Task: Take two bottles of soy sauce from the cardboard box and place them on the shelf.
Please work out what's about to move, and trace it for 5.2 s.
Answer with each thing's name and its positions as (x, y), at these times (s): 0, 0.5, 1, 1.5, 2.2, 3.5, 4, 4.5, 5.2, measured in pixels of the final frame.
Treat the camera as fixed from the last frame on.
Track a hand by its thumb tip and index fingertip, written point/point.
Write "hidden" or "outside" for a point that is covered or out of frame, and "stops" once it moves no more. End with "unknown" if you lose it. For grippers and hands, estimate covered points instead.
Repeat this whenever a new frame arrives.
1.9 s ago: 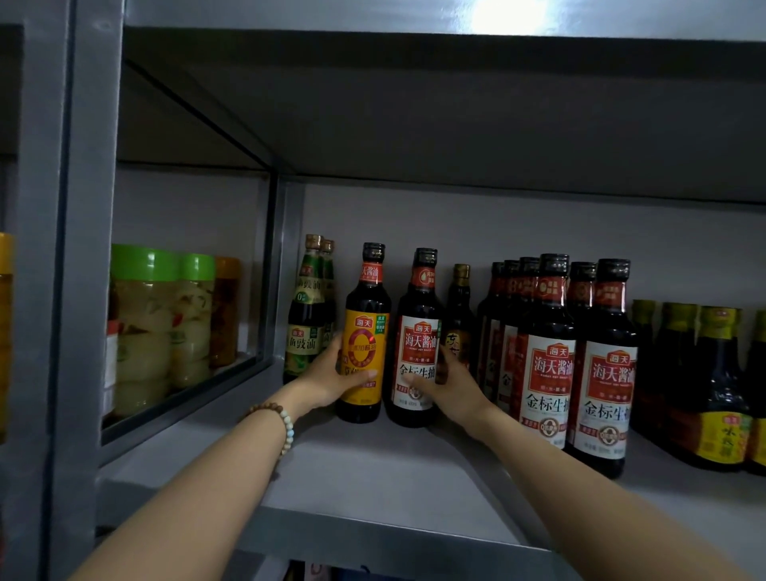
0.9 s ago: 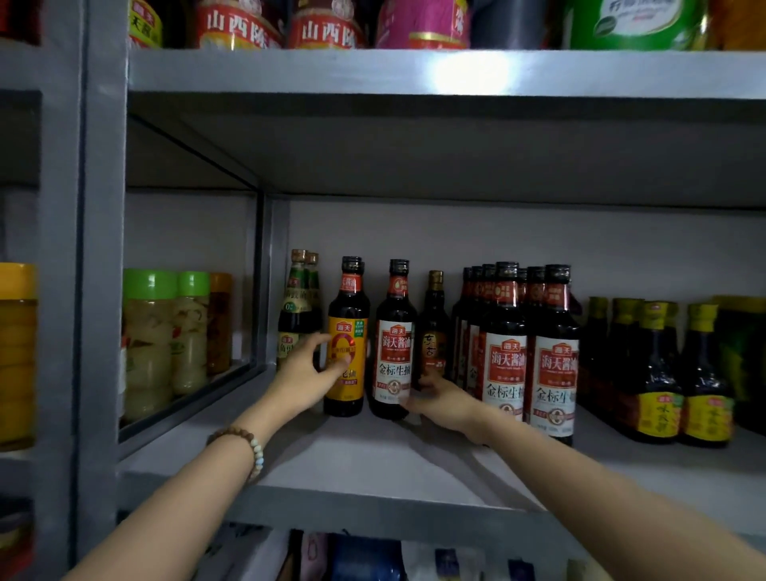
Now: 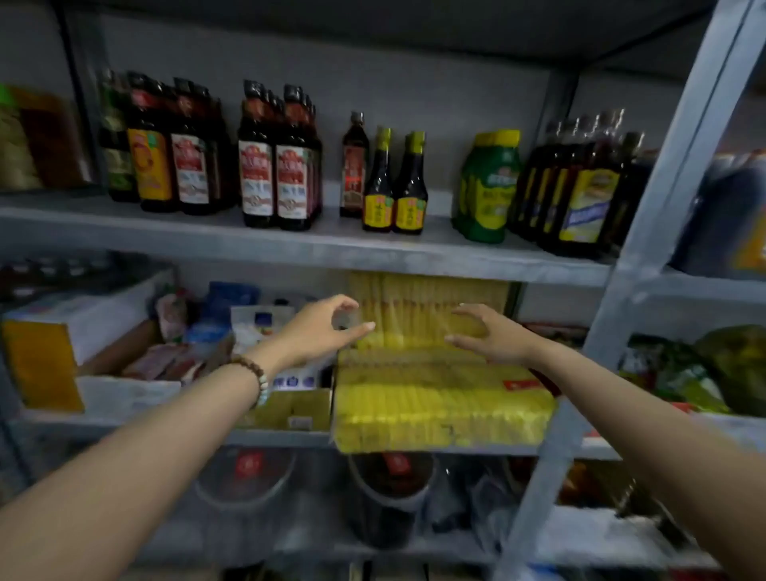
yellow-label soy sauce bottle: hidden outside outside outside outside outside (379, 422) (128, 197) (42, 103)
red-and-white-label soy sauce bottle: hidden outside outside outside outside outside (492, 442) (311, 206) (169, 127)
left hand: (374, 323)/(359, 304) (446, 508)/(426, 481) outside outside outside (435, 565)/(425, 559) (392, 329)/(383, 342) (144, 8)/(145, 49) outside
right hand: (445, 338)/(453, 309) (496, 528)/(503, 494) outside outside outside outside/(469, 578) (499, 349)/(477, 361) (336, 38)/(313, 81) outside/(160, 26)

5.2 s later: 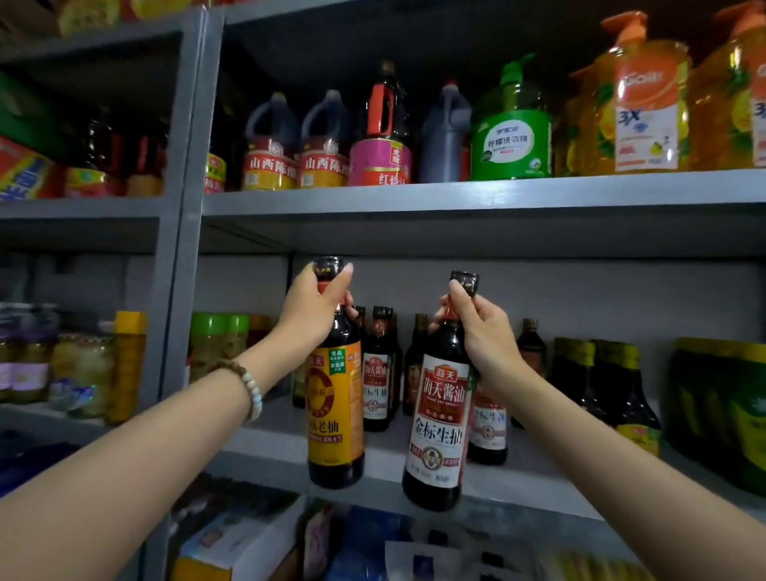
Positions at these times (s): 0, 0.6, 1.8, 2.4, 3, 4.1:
yellow-label soy sauce bottle: (334, 383) (317, 375) (326, 387) (328, 384) (334, 379) (339, 374)
red-and-white-label soy sauce bottle: (442, 401) (384, 383) (380, 393) (386, 389) (375, 383) (375, 377)
left hand: (348, 262)/(345, 282) (335, 290)/(334, 303) (343, 317)/(344, 327) (340, 402)/(326, 374) stops
right hand: (449, 284)/(436, 306) (392, 298)/(384, 312) (372, 328)/(373, 331) (358, 400)/(385, 382) (349, 410)/(380, 387) (353, 404)/(379, 384)

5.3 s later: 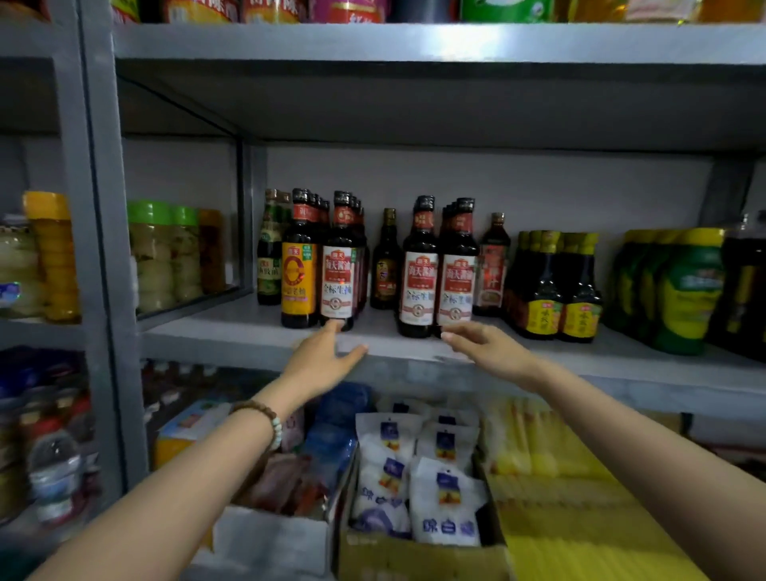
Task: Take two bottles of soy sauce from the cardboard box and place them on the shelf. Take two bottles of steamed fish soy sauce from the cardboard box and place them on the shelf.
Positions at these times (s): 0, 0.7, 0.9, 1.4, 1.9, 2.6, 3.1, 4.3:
left hand: (369, 343)/(345, 319) outside outside outside outside outside outside outside
right hand: (441, 336)/(438, 332) outside outside outside outside outside outside outside

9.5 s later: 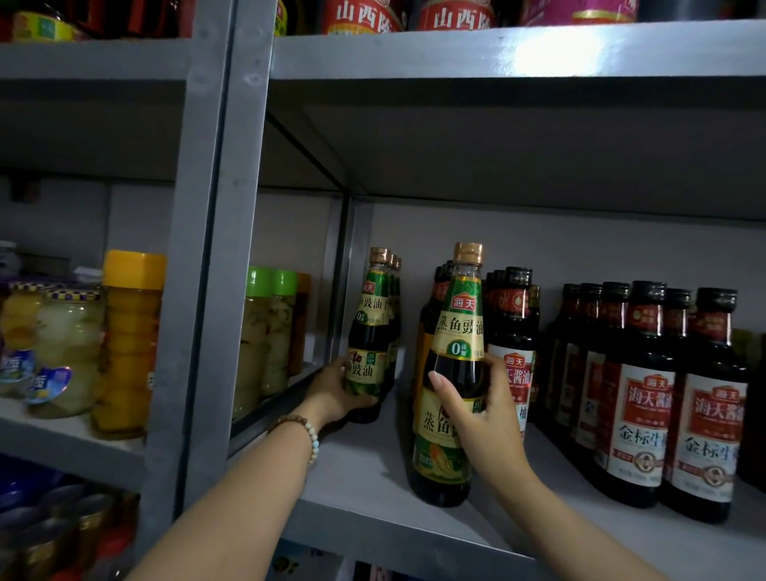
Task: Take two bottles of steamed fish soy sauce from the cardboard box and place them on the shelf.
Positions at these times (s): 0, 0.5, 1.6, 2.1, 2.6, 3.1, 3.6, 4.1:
green-label steamed fish soy sauce bottle: (370, 339) (370, 337) (384, 319) stops
green-label steamed fish soy sauce bottle: (451, 381) (452, 380) (439, 377) (371, 365) (363, 350) stops
left hand: (375, 402)/(358, 363) (378, 398)/(361, 361) (452, 435)/(416, 356) (380, 412)/(358, 346) (371, 390)/(350, 337) (370, 386)/(350, 335) (369, 381)/(350, 331) (369, 380)/(343, 329)
right hand: (432, 381)/(457, 353) (431, 383)/(457, 352) (433, 360)/(439, 358) (392, 369)/(404, 338) (409, 396)/(414, 349) (410, 404)/(414, 361) (413, 406)/(415, 364) (420, 413)/(418, 373)

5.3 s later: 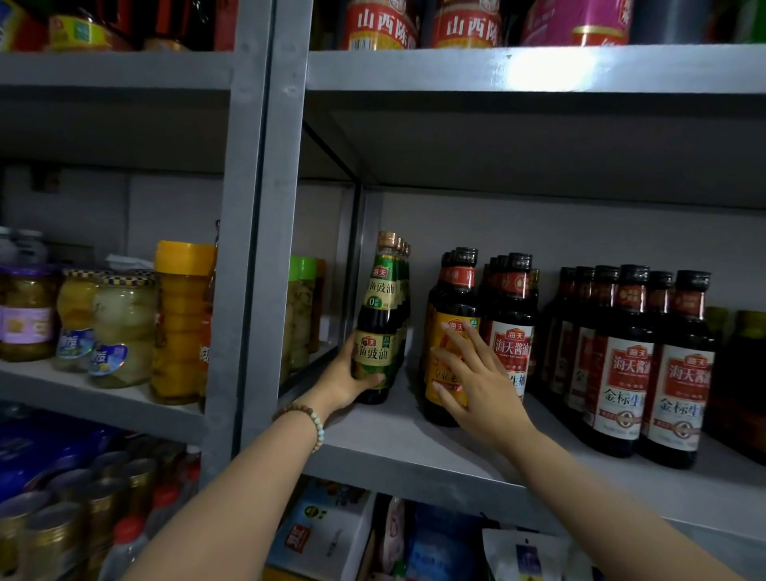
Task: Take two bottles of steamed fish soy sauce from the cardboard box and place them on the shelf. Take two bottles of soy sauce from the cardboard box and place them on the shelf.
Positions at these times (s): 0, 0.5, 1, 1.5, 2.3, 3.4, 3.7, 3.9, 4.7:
left hand: (384, 380)/(365, 331) (475, 410)/(443, 366) outside unknown
right hand: (436, 380)/(432, 348) (550, 432)/(540, 374) outside unknown

